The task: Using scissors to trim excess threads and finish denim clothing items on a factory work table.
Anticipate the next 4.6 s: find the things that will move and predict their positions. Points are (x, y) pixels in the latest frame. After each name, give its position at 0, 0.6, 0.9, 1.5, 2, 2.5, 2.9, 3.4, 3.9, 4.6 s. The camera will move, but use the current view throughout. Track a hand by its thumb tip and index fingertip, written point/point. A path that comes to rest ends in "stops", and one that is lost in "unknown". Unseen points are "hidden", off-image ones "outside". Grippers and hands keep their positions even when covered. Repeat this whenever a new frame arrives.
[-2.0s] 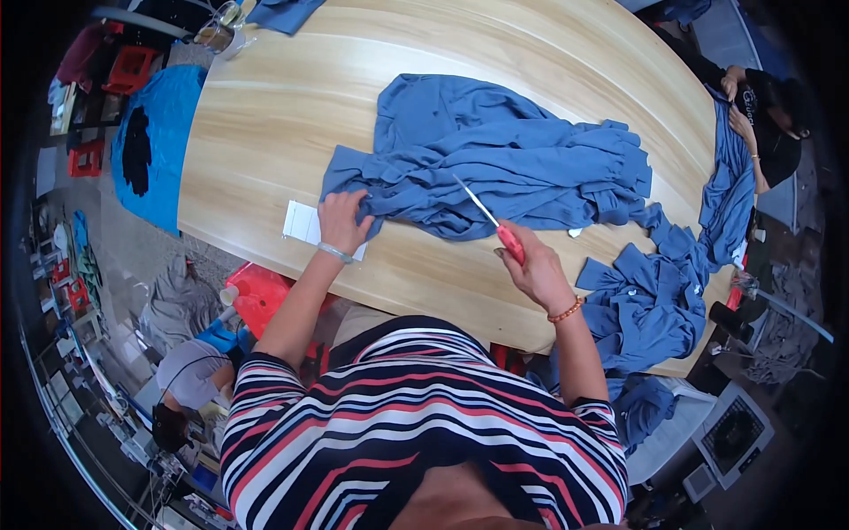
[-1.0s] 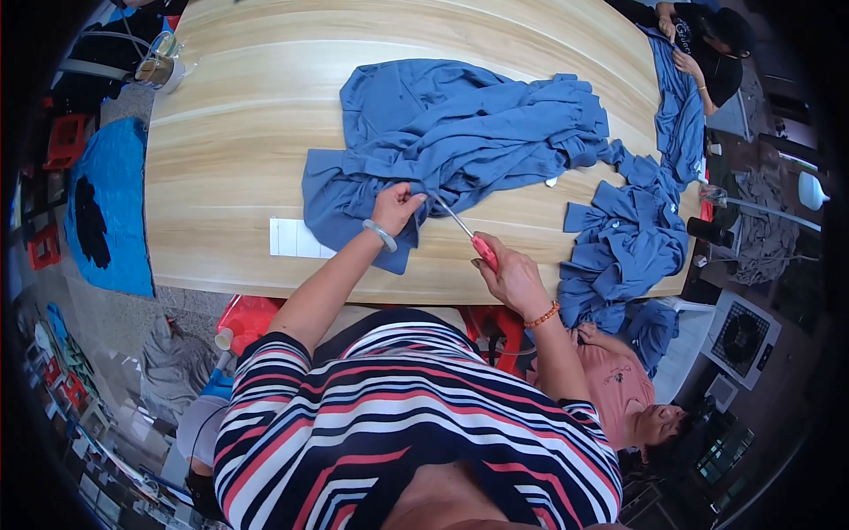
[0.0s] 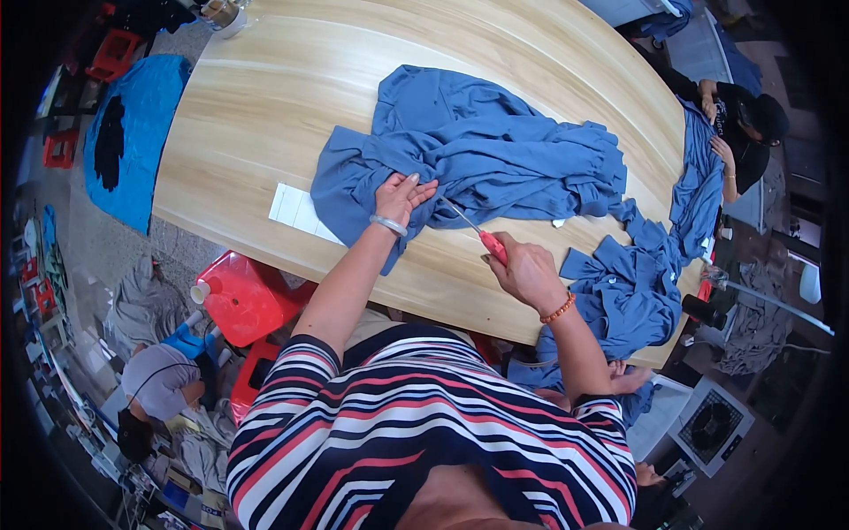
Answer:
red-handled tool with metal tip: (487, 240) (487, 253) (471, 265) (464, 268) (496, 165) (525, 58) (550, 175) (612, 218) (581, 217) (474, 239)
blue collared shirt: (478, 172) (466, 167) (512, 161) (679, 212) (449, 15) outside outside stops
blue collared shirt: (431, 101) (431, 101) (431, 101) (431, 101) (431, 101) (431, 101) (475, 161) (473, 179) (467, 174) (466, 175)
left hand: (415, 174)/(414, 178) (420, 176)/(419, 179) (393, 171)/(386, 158) (381, 190)/(377, 179) (187, 79)/(190, 53) (237, 59)/(229, 48) (420, 129)/(444, 110) (304, 131)/(303, 115) (367, 164)/(360, 148) (407, 171)/(404, 170)
right hand: (490, 259)/(496, 241) (489, 271)/(498, 258) (475, 282)/(483, 271) (467, 285)/(473, 270) (575, 140)/(587, 124) (522, 77)/(528, 61) (543, 193)/(556, 172) (592, 227)/(601, 220) (573, 233)/(584, 217) (474, 253)/(485, 246)

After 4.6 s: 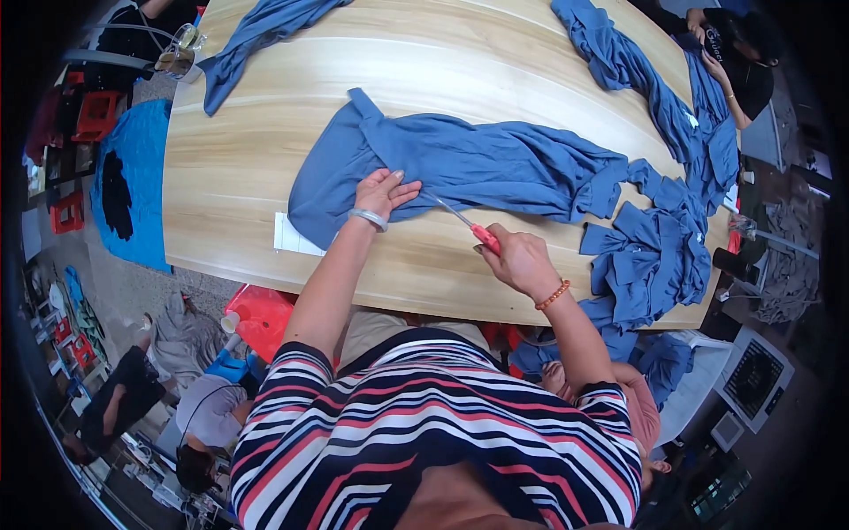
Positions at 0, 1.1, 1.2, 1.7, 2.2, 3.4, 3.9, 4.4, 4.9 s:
red-handled tool with metal tip: (480, 233) (477, 235) (468, 235) (442, 242) (457, 248) (474, 251) (544, 146) (601, 51) (593, 122)
blue collared shirt: (464, 163) (461, 162) (446, 163) (462, 159) (452, 169) (525, 161) (389, 65) outside (273, 20)
blue collared shirt: (637, 73) (637, 73) (637, 73) (637, 73) (637, 73) (637, 73) (637, 73) (635, 64) (614, 89)
left hand: (402, 172)/(398, 171) (398, 210)/(390, 199) (401, 207)/(395, 201) (404, 189)/(400, 187) (375, 214)/(373, 211) (375, 146)/(375, 143) (193, 106)/(194, 99) (220, 111)/(218, 101) (421, 124)/(434, 99)
right hand: (482, 249)/(493, 239) (478, 250)/(486, 238) (474, 252)/(483, 239) (449, 261)/(461, 246) (459, 264)/(469, 251) (477, 267)/(486, 259) (539, 74)/(533, 52) (594, 62)/(605, 51) (595, 134)/(596, 124)

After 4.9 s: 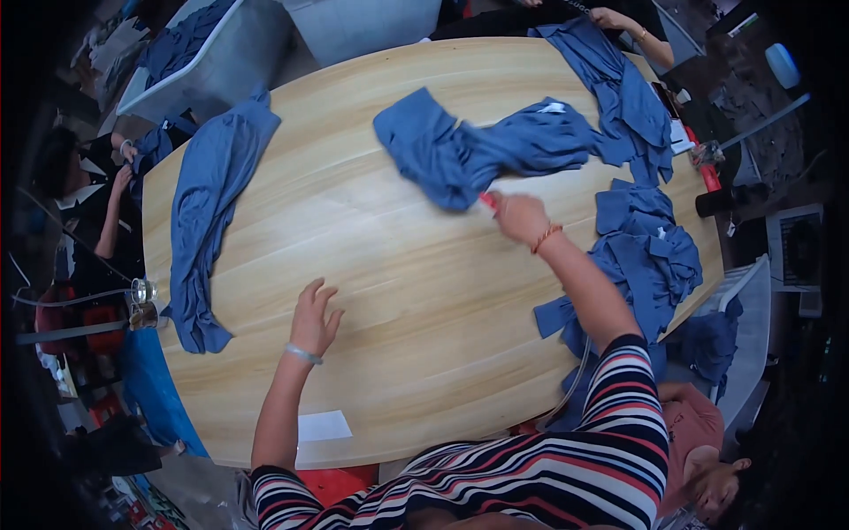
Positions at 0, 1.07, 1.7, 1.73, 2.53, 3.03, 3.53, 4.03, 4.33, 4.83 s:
red-handled tool with metal tip: (488, 201) (490, 311) (482, 291) (471, 297) (440, 348) (409, 376) (413, 370) (422, 354) (395, 343) (382, 339)
blue collared shirt: (491, 148) (420, 349) (393, 291) (391, 290) (406, 291) (410, 296) (415, 295) (414, 290) (408, 289) (407, 287)
left hand: (337, 314)/(333, 290) (305, 440)/(303, 435) (295, 368)/(275, 352) (302, 369)/(280, 351) (356, 338)/(343, 318) (341, 324)/(343, 321) (360, 345)/(357, 343) (339, 296)/(340, 294) (338, 310)/(339, 308) (341, 311)/(342, 308)
right hand: (496, 212)/(492, 200) (495, 325)/(500, 318) (480, 310)/(481, 285) (472, 318)/(472, 294) (441, 363)/(439, 340) (417, 388)/(417, 368) (418, 386)/(418, 367) (428, 367)/(427, 348) (401, 358)/(408, 342) (390, 355)/(399, 335)

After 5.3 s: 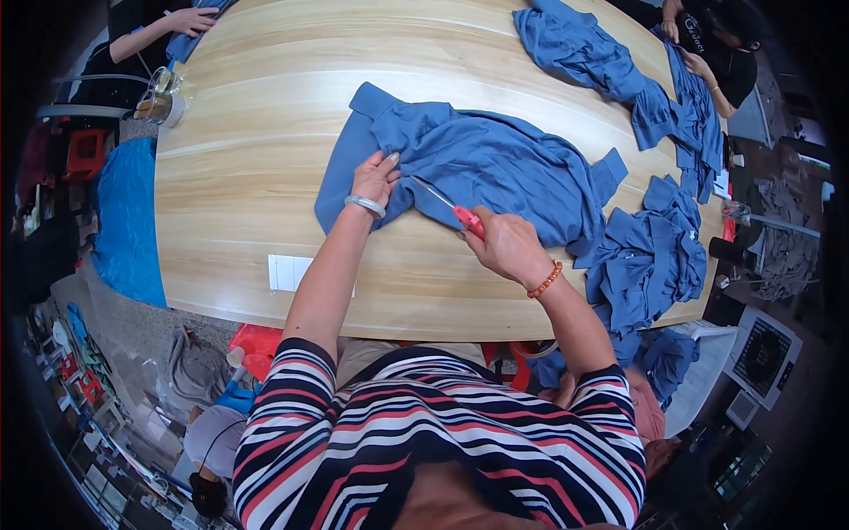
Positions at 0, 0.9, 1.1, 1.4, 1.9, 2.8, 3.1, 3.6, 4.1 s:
red-handled tool with metal tip: (463, 215) (491, 228) (493, 243) (498, 255) (458, 255) (425, 42) (584, 81) (570, 118) (511, 203)
blue collared shirt: (480, 166) (482, 171) (470, 174) (489, 178) (515, 178) (320, 9) (292, 24) (280, 47) (280, 47)
blue collared shirt: hidden hidden hidden hidden hidden (629, 57) (629, 57) (632, 70) (563, 91)
blue collared shirt: (594, 64) (594, 64) (594, 64) (594, 64) (594, 64) (594, 64) (594, 64) (558, 90) (582, 147)
left hand: (396, 155)/(399, 149) (407, 207)/(395, 171) (349, 227)/(349, 202) (365, 153)/(376, 143) (402, 175)/(402, 157) (215, 128)/(212, 108) (248, 141)/(246, 102) (517, 87)/(548, 56) (400, 153)/(425, 139)
right hand: (465, 235)/(479, 224) (487, 243)/(495, 232) (490, 256)/(499, 246) (495, 265)/(504, 255) (461, 270)/(466, 255) (433, 64)/(437, 47) (576, 90)/(592, 76) (571, 133)/(575, 126) (514, 231)/(523, 202)

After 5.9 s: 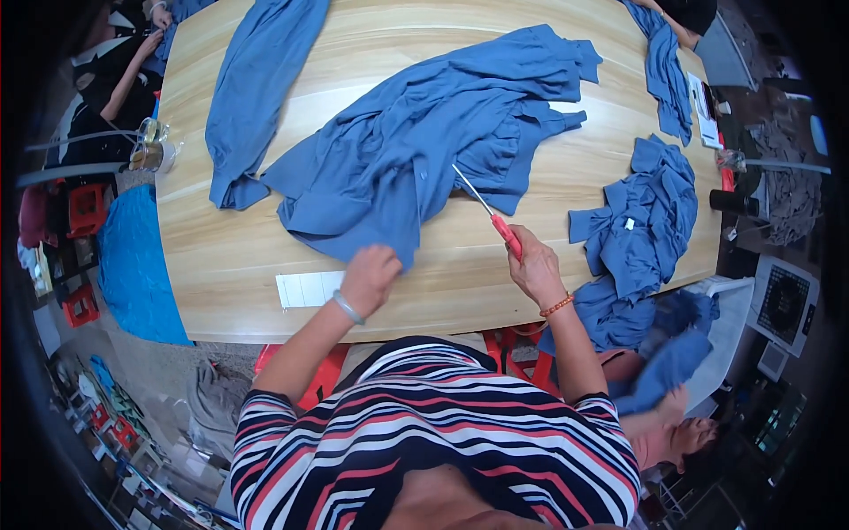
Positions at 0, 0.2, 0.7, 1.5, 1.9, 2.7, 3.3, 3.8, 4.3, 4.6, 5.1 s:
red-handled tool with metal tip: (500, 225) (502, 231) (490, 257) (502, 246) (495, 237) (487, 199) (469, 196) (443, 189) (498, 213) (493, 251) (498, 254)
blue collared shirt: (411, 119) (412, 118) (421, 122) (415, 116) (412, 114) (420, 109) (420, 109) (415, 109) (419, 108) (425, 101) (425, 121)
left hand: (393, 270)/(395, 259) (421, 235)/(416, 222) (428, 174)/(430, 171) (384, 202)/(373, 181) (337, 184)/(312, 159) (393, 146)/(397, 148) (373, 156)/(378, 159) (369, 160)/(376, 163) (321, 178)/(301, 167) (340, 211)/(337, 197) (420, 233)/(416, 207)
right hand: (513, 249)/(510, 230) (515, 255)/(509, 236) (505, 275)/(506, 262) (512, 261)/(509, 245) (508, 254)/(506, 238) (495, 220)/(496, 199) (480, 217)/(482, 199) (459, 212)/(466, 200) (503, 235)/(507, 221) (502, 270)/(507, 257) (505, 274)/(510, 260)

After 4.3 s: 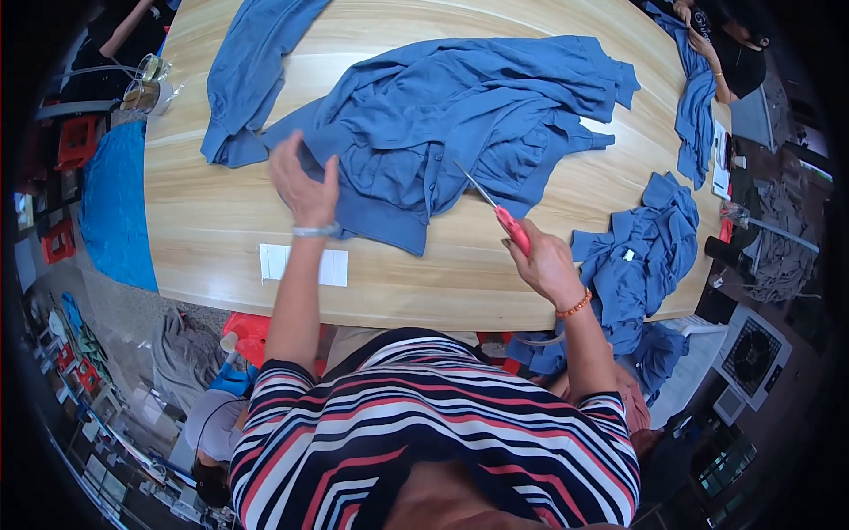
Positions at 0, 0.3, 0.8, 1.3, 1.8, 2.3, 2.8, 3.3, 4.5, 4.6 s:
red-handled tool with metal tip: (505, 219) (491, 254) (495, 257) (526, 128) outside (483, 39) (524, 133) (617, 170) (446, 241) (455, 231)
blue collared shirt: (444, 93) (453, 86) (445, 106) (461, 222) (281, 65) (258, 35) stops
blue collared shirt: (511, 162) (511, 162) (511, 162) (511, 162) (511, 162) (511, 162) (419, 161) (453, 155) (437, 157) (435, 159)
left hand: (323, 149)/(304, 134) (338, 188)/(338, 173) (418, 222)/(419, 195) (314, 429)/(337, 416) (139, 220)/(121, 164) (195, 138)/(188, 131) (331, 110)/(328, 101) (269, 229)/(269, 216) (417, 227)/(423, 198) (405, 210)/(406, 183)
right hand: (507, 242)/(512, 228) (496, 275)/(503, 262) (499, 279)/(505, 266) (460, 245)/(462, 225) outside (486, 62)/(493, 47) (517, 158)/(527, 141) (604, 186)/(612, 182) (469, 258)/(475, 246) (475, 253)/(478, 240)

